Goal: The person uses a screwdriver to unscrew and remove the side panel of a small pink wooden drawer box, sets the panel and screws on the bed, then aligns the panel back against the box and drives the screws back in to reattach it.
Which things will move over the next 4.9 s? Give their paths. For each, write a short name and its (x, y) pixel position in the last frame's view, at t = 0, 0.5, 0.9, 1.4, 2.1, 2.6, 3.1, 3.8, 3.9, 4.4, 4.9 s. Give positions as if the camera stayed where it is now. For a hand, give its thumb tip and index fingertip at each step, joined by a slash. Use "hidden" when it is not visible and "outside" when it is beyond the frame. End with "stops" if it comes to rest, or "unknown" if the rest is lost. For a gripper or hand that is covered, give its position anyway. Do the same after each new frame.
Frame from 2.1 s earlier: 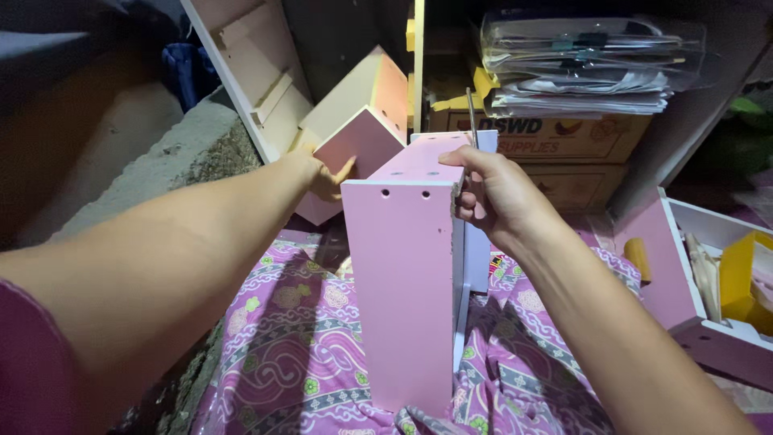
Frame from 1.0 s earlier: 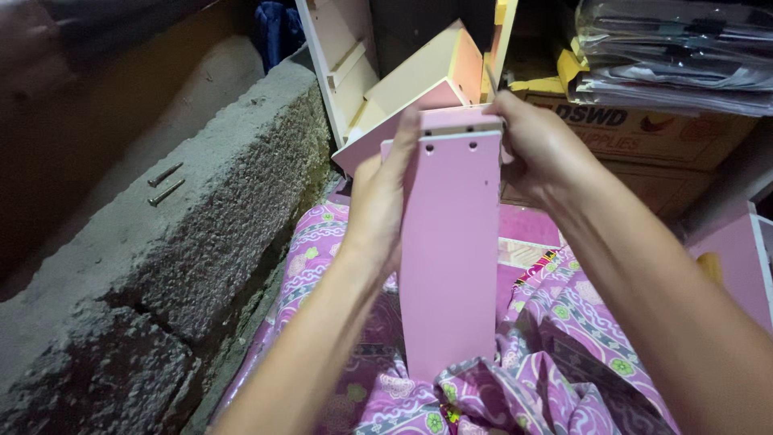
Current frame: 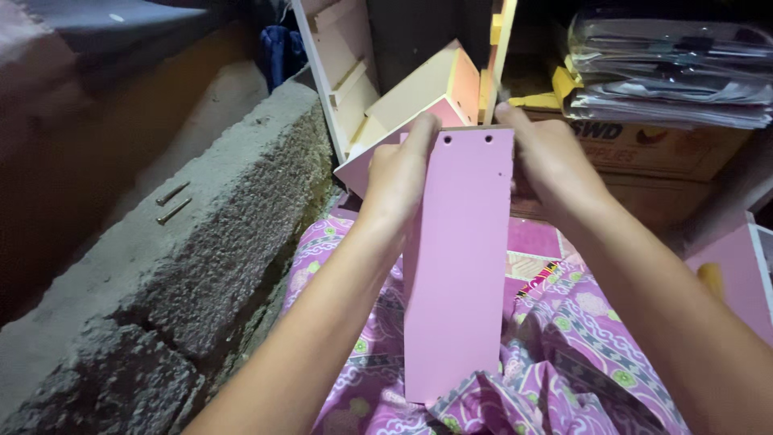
pink drawer box with loose panel: (457, 254) (467, 265) (474, 256) (467, 246) (461, 246) (466, 249) (466, 251) (435, 245) (437, 246) (466, 247) (484, 256)
screwdriver with reddish handle: (499, 117) (534, 138) (542, 125) (547, 102) (526, 102) (536, 112) (521, 102) (476, 101) (478, 102) (518, 108) (556, 113)
long metal screw: (174, 211) (174, 211) (174, 211) (174, 211) (174, 211) (174, 211) (174, 211) (193, 210) (197, 211) (314, 169) (526, 92)
left hand: (431, 122)/(443, 156) (427, 105)/(452, 125) (443, 119)/(450, 124) (439, 98)/(458, 94) (414, 104)/(435, 102) (430, 102)/(446, 105) (391, 122)/(395, 110) (203, 223)/(177, 216) (202, 224)/(177, 219) (270, 147)/(256, 144) (514, 73)/(511, 54)
right hand: (504, 109)/(491, 152) (514, 150)/(509, 144) (515, 140)/(514, 121) (507, 94)/(502, 100) (530, 102)/(505, 124) (521, 112)/(508, 123) (500, 114)/(505, 115) (444, 104)/(452, 110) (446, 107)/(454, 113) (489, 107)/(492, 111) (558, 125)/(534, 134)

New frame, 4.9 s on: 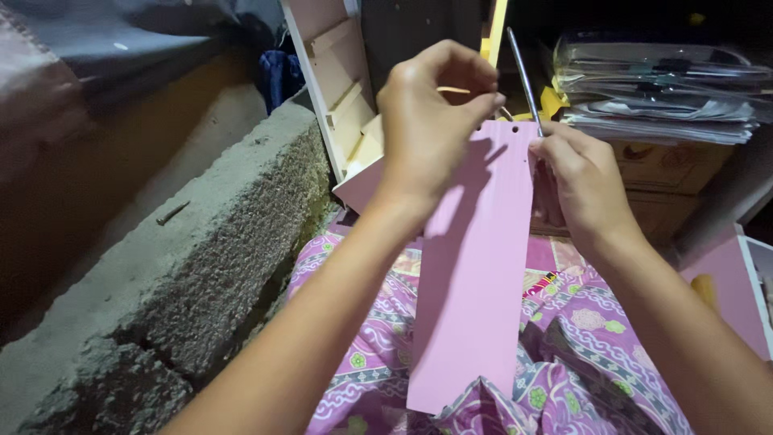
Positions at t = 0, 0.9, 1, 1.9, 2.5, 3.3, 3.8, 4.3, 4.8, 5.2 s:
pink drawer box with loose panel: (475, 266) (474, 258) (475, 259) (480, 258) (471, 236) (462, 225) (462, 227) (462, 225) (463, 231) (472, 241)
screwdriver with reddish handle: (539, 130) (585, 130) (596, 131) (584, 68) (613, 38) (535, 12) (527, 3) outside (543, 13) (586, 156)
long metal screw: (505, 112) (531, 114) (532, 114) (525, 98) (493, 90) (469, 97) (468, 96) (470, 91) (473, 93) (486, 88)
left hand: (496, 95)/(492, 78) (531, 124)/(539, 93) (529, 125)/(533, 99) (523, 117)/(516, 108) (489, 106)/(487, 101) (468, 112)/(459, 111) (469, 112)/(462, 111) (468, 112)/(461, 112) (471, 112)/(464, 111) (478, 105)/(470, 102)
right hand: (541, 142)/(519, 150) (591, 150)/(592, 107) (612, 152)/(600, 115) (562, 83)/(555, 101) outside/(620, 8) outside outside outside outside (602, 98)/(589, 113)

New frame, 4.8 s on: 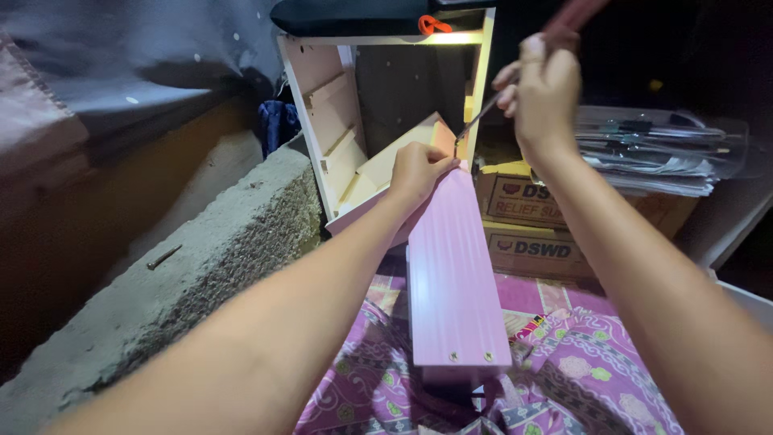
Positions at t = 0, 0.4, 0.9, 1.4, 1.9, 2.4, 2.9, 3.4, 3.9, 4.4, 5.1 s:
pink drawer box with loose panel: (454, 275) (462, 286) (466, 305) (445, 293) (376, 239) (342, 241) (362, 233) (369, 250) (393, 261) (360, 279) (361, 268)
pink drawer with wooden handle: (382, 175) (382, 175) (382, 175) (382, 175) (382, 175) (382, 175) (382, 175) (382, 175) (382, 175) (382, 175) (414, 182)
screwdriver with reddish handle: (513, 82) (565, 203) (500, 158) (493, 129) (421, 105) (428, 143) (458, 145) (452, 189) (450, 221) (396, 260) (430, 236)
long metal screw: (457, 147) (467, 147) (474, 158) (471, 168) (391, 142) (330, 136) (358, 122) (360, 149) (428, 198) (333, 199) (337, 205)
left hand: (456, 164)/(450, 162) (461, 160)/(454, 157) (470, 171)/(458, 164) (462, 177)/(455, 160) (388, 144)/(376, 127) (326, 126)/(322, 121) (357, 125)/(349, 123) (358, 152)/(346, 147) (418, 195)/(390, 183) (341, 189)/(311, 196) (342, 201)/(304, 206)
right hand: (535, 34)/(527, 45) (575, 151)/(564, 164) (478, 156)/(478, 167) (465, 147)/(458, 152) (394, 111)/(394, 124) (416, 101)/(440, 158) (414, 120)/(427, 133) (413, 168)/(420, 175) (416, 217)/(418, 209) (369, 262)/(382, 253) (423, 193)/(439, 157)

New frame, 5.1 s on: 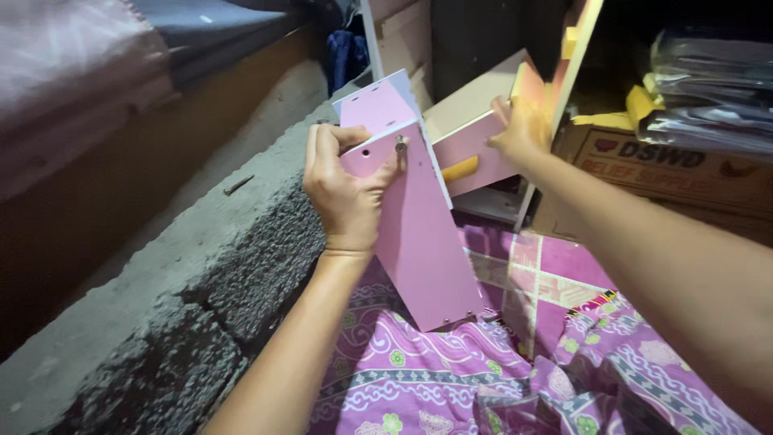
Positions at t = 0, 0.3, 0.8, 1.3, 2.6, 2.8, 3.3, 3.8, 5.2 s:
pink drawer box with loose panel: (417, 220) (415, 221) (418, 222) (425, 222) (433, 223) (443, 224) (462, 230) (459, 226) (509, 192)
pink drawer with wooden handle: (481, 130) (479, 132) (484, 131) (489, 126) (515, 152) (516, 175) (546, 201) (545, 214) outside
screwdriver with reddish handle: (490, 194) (500, 187) (515, 179) (516, 168) (563, 166) (580, 185) (629, 218) (634, 228) hidden
long metal screw: (401, 145) (408, 144) (411, 149) (421, 143) (429, 142) (447, 131) (497, 128) (505, 121) (505, 121)
left hand: (403, 143)/(361, 144) (407, 140)/(366, 142) (409, 146)/(369, 147) (418, 143)/(379, 144) (426, 141)/(388, 144) (444, 133)/(403, 133) (491, 138)/(456, 123) (443, 157)/(436, 132) outside
right hand: (484, 145)/(510, 104) (492, 136)/(515, 100) (532, 116)/(504, 142) (529, 124)/(529, 131) (554, 116)/(570, 119) (560, 137)/(572, 141) (599, 163)/(611, 169) (604, 179)/(614, 184) outside

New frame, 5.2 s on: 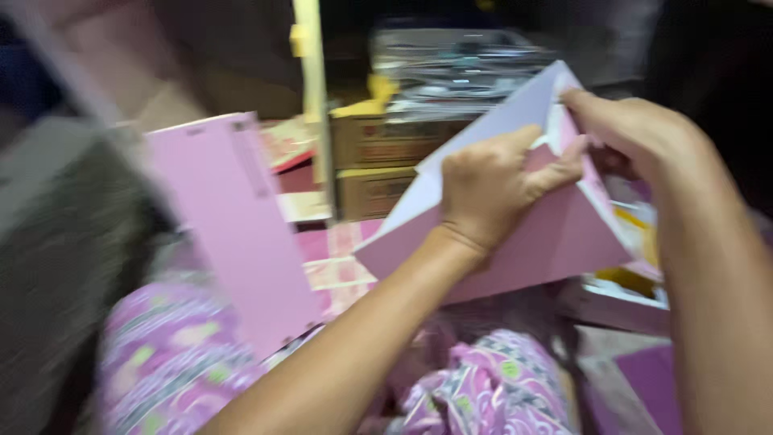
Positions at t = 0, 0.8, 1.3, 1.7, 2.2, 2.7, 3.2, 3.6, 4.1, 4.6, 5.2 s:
pink drawer box with loose panel: (236, 236) (236, 236) (236, 236) (236, 236) (236, 236) (236, 236) (253, 258) (262, 254) (263, 197) (264, 212) (263, 218)
pink drawer with wooden handle: (513, 199) (647, 167) (682, 210) (657, 219) (490, 271) stops
screwdriver with reddish handle: hidden (689, 269) (664, 262) (642, 270) (520, 229) (393, 186) (322, 228) (328, 227) (326, 189) (338, 196) (342, 230)
long metal screw: (239, 126) (239, 126) (239, 126) (239, 126) (239, 126) (239, 126) (239, 126) (293, 147) hidden hidden hidden
left hand: (590, 161)/(527, 165) (695, 209)/(664, 185) (640, 206)/(636, 195) (592, 212)/(607, 211) (499, 163)/(501, 150) (299, 188)/(278, 138) (264, 224)/(235, 192) (282, 210)/(264, 165) (286, 181)/(271, 146) (292, 213)/(282, 184) (286, 219)/(274, 181)
right hand: (564, 95)/(581, 147) (734, 172)/(717, 196) (721, 220)/(716, 234) (639, 198)/(650, 196) (484, 163)/(483, 163) (357, 157)/(357, 167) (290, 170)/(288, 187) (290, 137)/(297, 158) (300, 118)/(307, 135) (312, 171)/(312, 178) (303, 186)/(316, 212)

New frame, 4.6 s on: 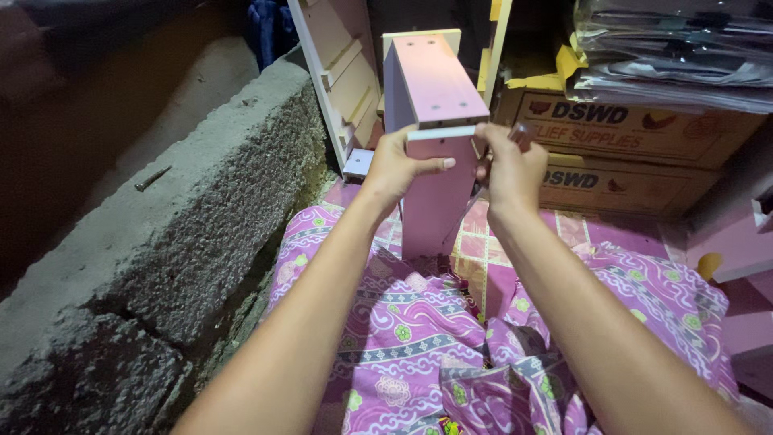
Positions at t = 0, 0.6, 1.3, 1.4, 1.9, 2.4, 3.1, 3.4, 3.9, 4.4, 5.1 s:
pink drawer box with loose panel: (432, 157) (435, 160) (428, 148) (416, 143) (405, 139) (419, 132) (421, 137) (419, 137) (420, 136) stops
screwdriver with reddish handle: (501, 157) (497, 191) (550, 161) (536, 157) (481, 203) (487, 193) (471, 127) (473, 129) (475, 128) (479, 121) (479, 121)
left hand: (451, 166)/(447, 137) (448, 168)/(451, 129) (430, 143)/(455, 108) (420, 138)/(438, 104) (406, 144)/(394, 107) (430, 115)/(419, 85) (410, 106)/(411, 91) (403, 106)/(408, 92) (399, 103)/(400, 86) (419, 107)/(392, 92) (418, 121)/(408, 103)
right hand: (482, 128)/(479, 135) (472, 140)/(474, 169) (562, 135)/(550, 149) (564, 156)/(550, 157) (481, 190)/(464, 213) (480, 191)/(473, 211) (426, 122)/(439, 134) (425, 119)/(443, 130) (428, 121)/(449, 133) (435, 123)/(456, 107) (445, 135)/(457, 102)

